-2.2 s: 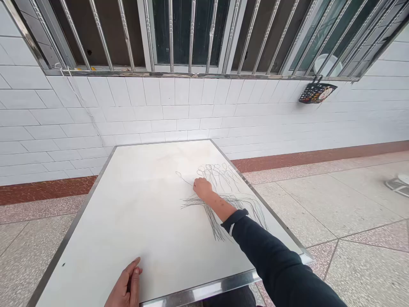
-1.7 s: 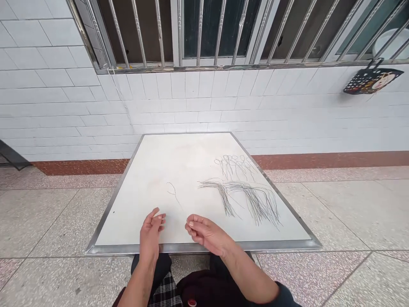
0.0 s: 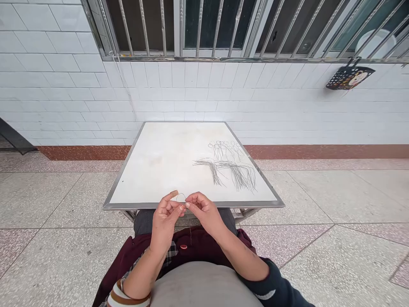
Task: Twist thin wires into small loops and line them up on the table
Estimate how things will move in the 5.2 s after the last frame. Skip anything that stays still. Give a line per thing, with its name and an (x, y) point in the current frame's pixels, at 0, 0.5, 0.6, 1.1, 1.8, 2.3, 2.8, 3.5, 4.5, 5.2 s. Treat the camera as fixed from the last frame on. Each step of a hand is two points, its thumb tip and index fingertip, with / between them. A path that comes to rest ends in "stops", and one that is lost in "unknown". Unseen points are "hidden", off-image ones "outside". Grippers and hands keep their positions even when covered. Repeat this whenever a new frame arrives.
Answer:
thin dark wire: (186, 205) (187, 202) (188, 204) (189, 214) (191, 209) (192, 209) (191, 214) (190, 203) (194, 201) (193, 201)
left hand: (183, 206)/(178, 192) (181, 208)/(183, 196) (182, 210)/(185, 198) (183, 224)/(185, 205) (154, 213)/(157, 199) (186, 212)/(195, 198) (173, 223)/(190, 208) (177, 203)/(179, 183) (187, 203)/(192, 189) (187, 203)/(190, 189)
right hand: (186, 204)/(187, 203) (198, 201)/(190, 201) (199, 202)/(191, 202) (202, 209)/(191, 211) (210, 201)/(201, 203) (197, 211)/(193, 212) (198, 216)/(192, 219) (205, 203)/(199, 203) (202, 203)/(197, 205) (199, 204)/(194, 203)

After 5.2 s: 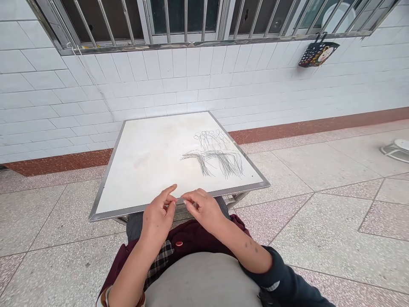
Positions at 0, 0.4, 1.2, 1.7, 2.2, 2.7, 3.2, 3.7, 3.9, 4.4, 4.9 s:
thin dark wire: (180, 199) (182, 200) (179, 199) (180, 199) (178, 200) (180, 202) (179, 203) (175, 204) (175, 203) (177, 204) (185, 170)
left hand: (174, 203)/(176, 188) (177, 202)/(180, 189) (177, 197)/(175, 183) (178, 196)/(176, 184) (177, 194)/(174, 183) (176, 194)/(173, 183) (172, 193)/(169, 182) (161, 189)/(157, 179) (155, 189)/(151, 179) (161, 191)/(156, 181) (153, 189)/(151, 182)
right hand: (187, 201)/(182, 200) (186, 202)/(184, 202) (184, 203)/(180, 201) (186, 201)/(179, 199) (185, 202)/(178, 201) (186, 203)/(180, 205) (189, 207)/(184, 209) (192, 208)/(186, 211) (195, 208)/(190, 212) (186, 211)/(183, 209) (200, 191)/(197, 192)

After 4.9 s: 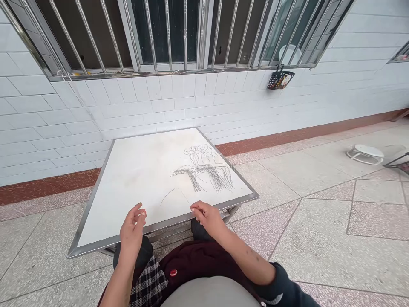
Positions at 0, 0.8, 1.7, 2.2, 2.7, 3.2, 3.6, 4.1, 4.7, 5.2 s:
thin dark wire: (177, 188) (189, 169) hidden hidden hidden hidden hidden hidden hidden hidden
thin dark wire: hidden hidden hidden (185, 157) (179, 156) (167, 168) (159, 206) (173, 215) (176, 222) (175, 226)
left hand: (144, 213)/(142, 205) (139, 213)/(140, 211) (140, 214)/(141, 211) (141, 214)/(141, 211) (140, 213)/(141, 209) (142, 208)/(140, 203) (152, 206)/(148, 198) (168, 219)/(164, 207) (167, 231)/(166, 211) (170, 237)/(168, 216)
right hand: (194, 210)/(191, 212) (199, 176)/(198, 178) unknown

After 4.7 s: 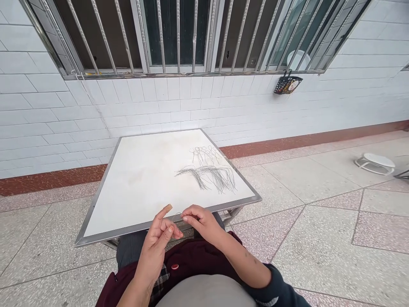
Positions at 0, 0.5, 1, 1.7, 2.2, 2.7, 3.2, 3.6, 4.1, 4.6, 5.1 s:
thin dark wire: (180, 217) (179, 220) (182, 230) (181, 227) (178, 241) (175, 239) (180, 226) (180, 232) stops
left hand: (171, 223)/(170, 206) (174, 229)/(172, 210) (177, 239)/(178, 217) (172, 226)/(175, 211) (175, 250)/(178, 228) (156, 258)/(164, 236) (175, 231)/(183, 211) (172, 239)/(184, 218) (170, 236)/(175, 215) stops
right hand: (185, 217)/(182, 219) (191, 217)/(185, 217) (194, 220)/(187, 222) (190, 222)/(183, 224) (191, 231)/(184, 240) (191, 226)/(185, 232) (185, 227)/(182, 228) (188, 229)/(184, 235) (182, 231)/(179, 235) stops

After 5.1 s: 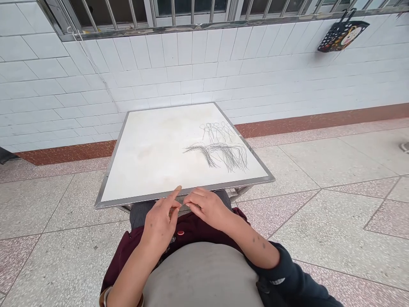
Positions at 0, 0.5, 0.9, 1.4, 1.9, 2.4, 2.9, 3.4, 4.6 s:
thin dark wire: (182, 204) (182, 207) (180, 205) (179, 203) (179, 197) (179, 199) (183, 202) (184, 201) (181, 196)
left hand: (175, 208)/(180, 188) (175, 210)/(180, 189) (175, 208)/(180, 189) (172, 207)/(177, 189) (162, 201)/(163, 186) (163, 201)/(162, 188) (177, 208)/(177, 192) (176, 209)/(175, 191) (178, 195)/(174, 180)
right hand: (189, 203)/(185, 206) (188, 205)/(185, 210) (187, 204)/(184, 208) (187, 202)/(183, 205) (193, 195)/(188, 197) (193, 198)/(186, 198) (194, 196)/(189, 198) (193, 196)/(188, 198) (187, 199)/(182, 199)

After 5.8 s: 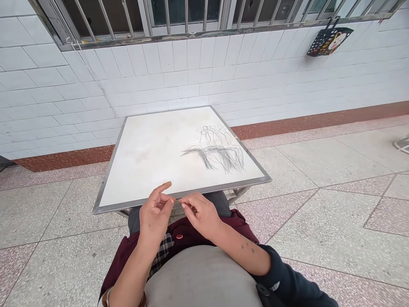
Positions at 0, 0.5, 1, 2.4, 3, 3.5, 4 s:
thin dark wire: (177, 200) (175, 203) (177, 205) (174, 203) (167, 201) (166, 205) (185, 167)
left hand: (173, 198)/(170, 184) (172, 199)/(168, 185) (174, 202)/(172, 186) (156, 201)/(154, 191) (152, 200)/(146, 187) (154, 201)/(149, 187) (148, 194)/(145, 188)
right hand: (186, 206)/(181, 206) (182, 209)/(177, 208) (180, 208)/(177, 209) (194, 204)/(187, 206) (181, 205)/(176, 201) (180, 209)/(176, 212) (202, 183)/(199, 186)

